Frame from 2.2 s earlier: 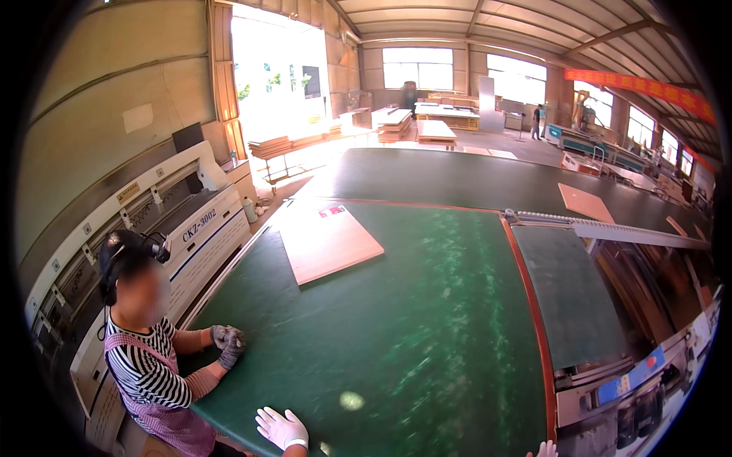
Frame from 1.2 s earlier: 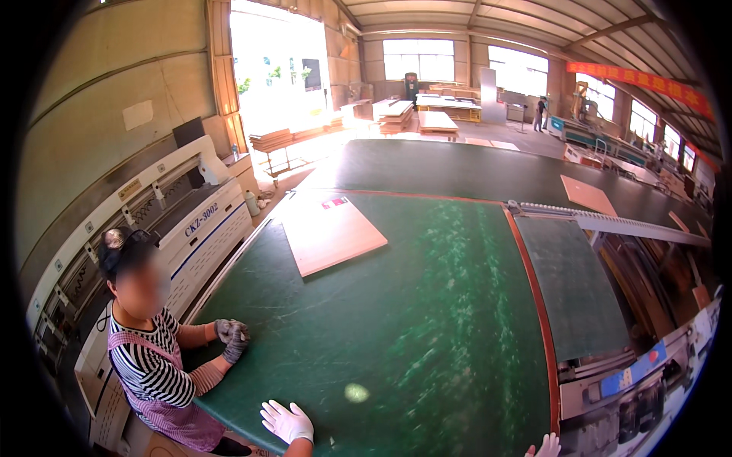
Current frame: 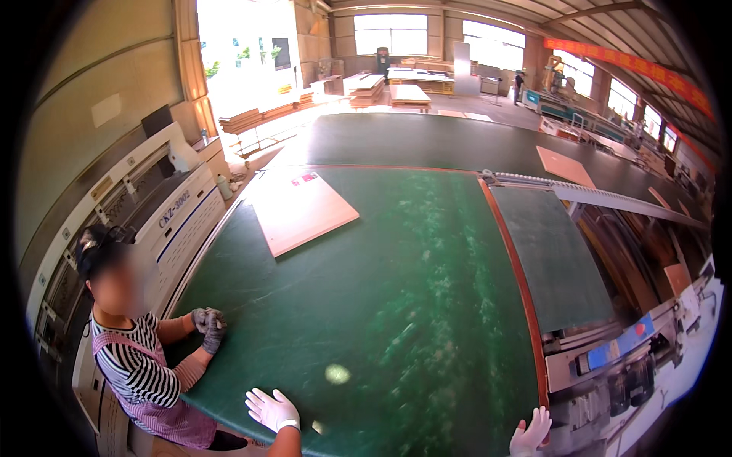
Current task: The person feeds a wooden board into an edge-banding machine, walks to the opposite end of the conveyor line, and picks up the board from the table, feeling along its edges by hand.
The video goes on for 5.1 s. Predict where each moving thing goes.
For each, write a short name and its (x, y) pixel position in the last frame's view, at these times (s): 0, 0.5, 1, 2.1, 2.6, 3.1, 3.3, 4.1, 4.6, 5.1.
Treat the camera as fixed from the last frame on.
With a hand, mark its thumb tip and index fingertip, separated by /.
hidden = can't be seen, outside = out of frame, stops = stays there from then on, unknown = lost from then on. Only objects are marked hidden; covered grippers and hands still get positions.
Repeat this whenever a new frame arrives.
right hand: (521, 419)/(536, 406) (511, 418)/(527, 407) (511, 417)/(526, 406) (511, 417)/(526, 406) (511, 418)/(525, 407) (512, 418)/(527, 407) (513, 418)/(527, 407) (513, 418)/(527, 407) (537, 402)/(552, 388) (531, 376)/(542, 360)

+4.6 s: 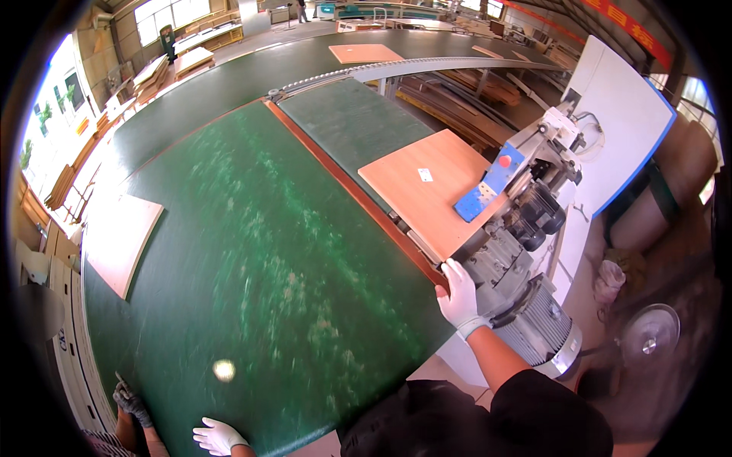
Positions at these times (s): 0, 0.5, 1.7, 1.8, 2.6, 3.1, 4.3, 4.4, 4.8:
orange-brown wooden board with white label: (435, 189) (435, 189) (435, 189) (435, 189) (424, 210) (340, 284) (308, 347) (309, 348) (296, 370)
left hand: (204, 416)/(194, 428) (206, 419)/(197, 431) (240, 377)/(224, 368) (262, 345)/(248, 330) (353, 190)/(337, 177) (224, 309)/(211, 294) (235, 420)/(210, 404) stops
right hand: (439, 284)/(446, 263) (417, 260)/(419, 240) (409, 313)/(408, 304) (427, 293)/(421, 298) (409, 295)/(406, 311) (339, 415)/(348, 424) outside outside/(345, 452) (360, 380)/(376, 387)

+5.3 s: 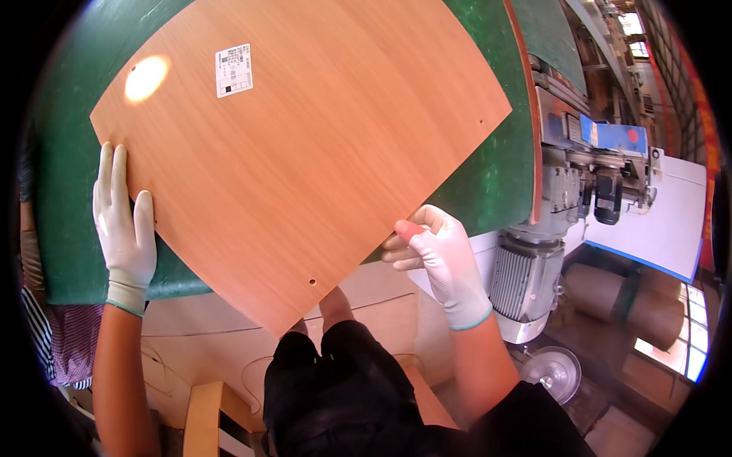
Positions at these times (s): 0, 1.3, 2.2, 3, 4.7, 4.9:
orange-brown wooden board with white label: (303, 131) (301, 157) (305, 166) (331, 101) (390, 91) (399, 81)
left hand: (136, 191)/(118, 145) (139, 182)/(123, 140) (141, 178)/(122, 134) (148, 185)/(124, 143) (135, 193)/(112, 152) (125, 203)/(103, 159)
right hand: (400, 215)/(400, 227) (396, 231)/(395, 228) (333, 275)/(340, 272) (327, 267)/(333, 266) (446, 168)/(471, 144) (476, 151)/(491, 122)

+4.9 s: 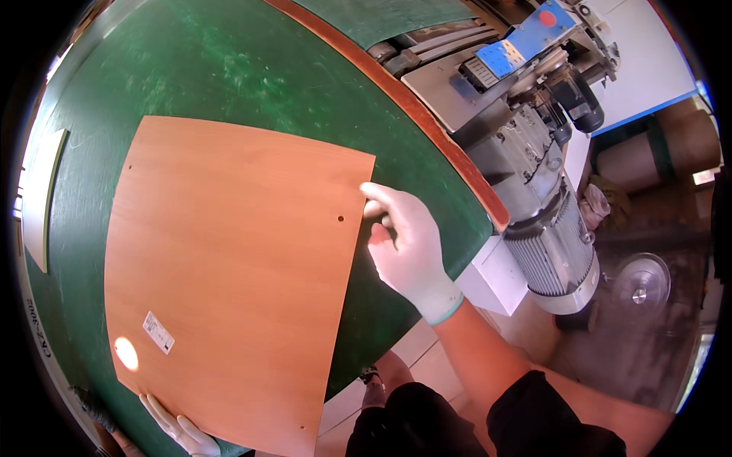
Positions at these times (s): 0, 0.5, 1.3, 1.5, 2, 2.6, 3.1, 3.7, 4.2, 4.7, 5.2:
orange-brown wooden board with white label: (232, 280) (236, 262) (228, 269) (222, 275) (225, 286) (223, 295) (222, 290) (242, 278) (222, 293) stops
left hand: (178, 411)/(147, 389) (187, 412)/(156, 392) (187, 409)/(157, 392) (188, 408)/(157, 391) (187, 404)/(156, 386) stops
right hand: (380, 224)/(369, 187) (374, 219)/(377, 145) (380, 195)/(371, 143) (388, 182)/(373, 140) (391, 149)/(391, 131) (395, 163)/(390, 167) (382, 215)/(380, 218) (396, 172)/(392, 174) (378, 214)/(381, 220) (379, 205)/(388, 216) (387, 162)/(388, 174)

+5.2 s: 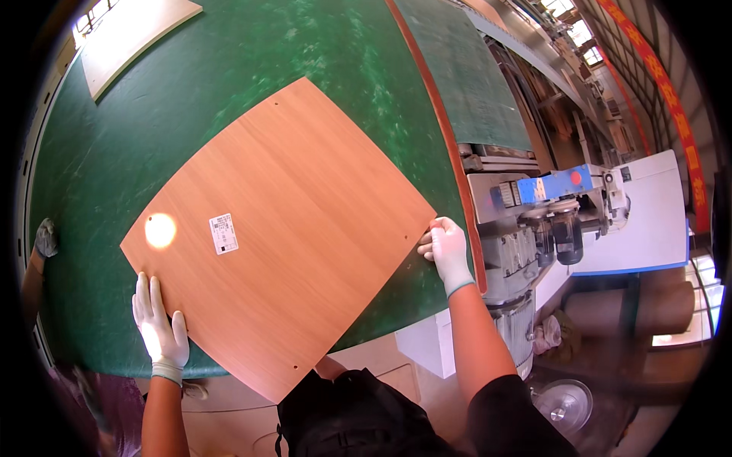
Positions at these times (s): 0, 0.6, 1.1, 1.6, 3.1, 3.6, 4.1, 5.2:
orange-brown wooden board with white label: (281, 238) (284, 254) (313, 276) (342, 297) hidden hidden (63, 133) (371, 268)
left hand: (173, 313)/(151, 277) (173, 305)/(152, 269) (173, 297)/(153, 265) (239, 362)/(240, 321) unknown
right hand: (432, 219)/(428, 227) (397, 269)/(393, 270) (284, 387)/(274, 380) (298, 368)/(289, 364) (324, 418)/(327, 399) (323, 421)/(329, 407) (328, 419)/(334, 407) outside

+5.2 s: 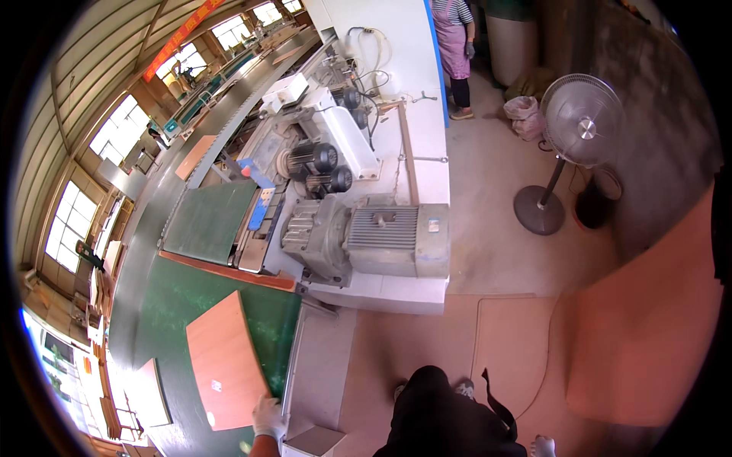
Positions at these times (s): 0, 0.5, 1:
orange-brown wooden board with white label: (225, 363) (214, 331) hidden
left hand: (287, 412)/(280, 407) (416, 356)/(415, 356) (485, 168)/(479, 171)
right hand: (538, 435)/(535, 434) (543, 348)/(540, 349) (538, 230)/(534, 232)

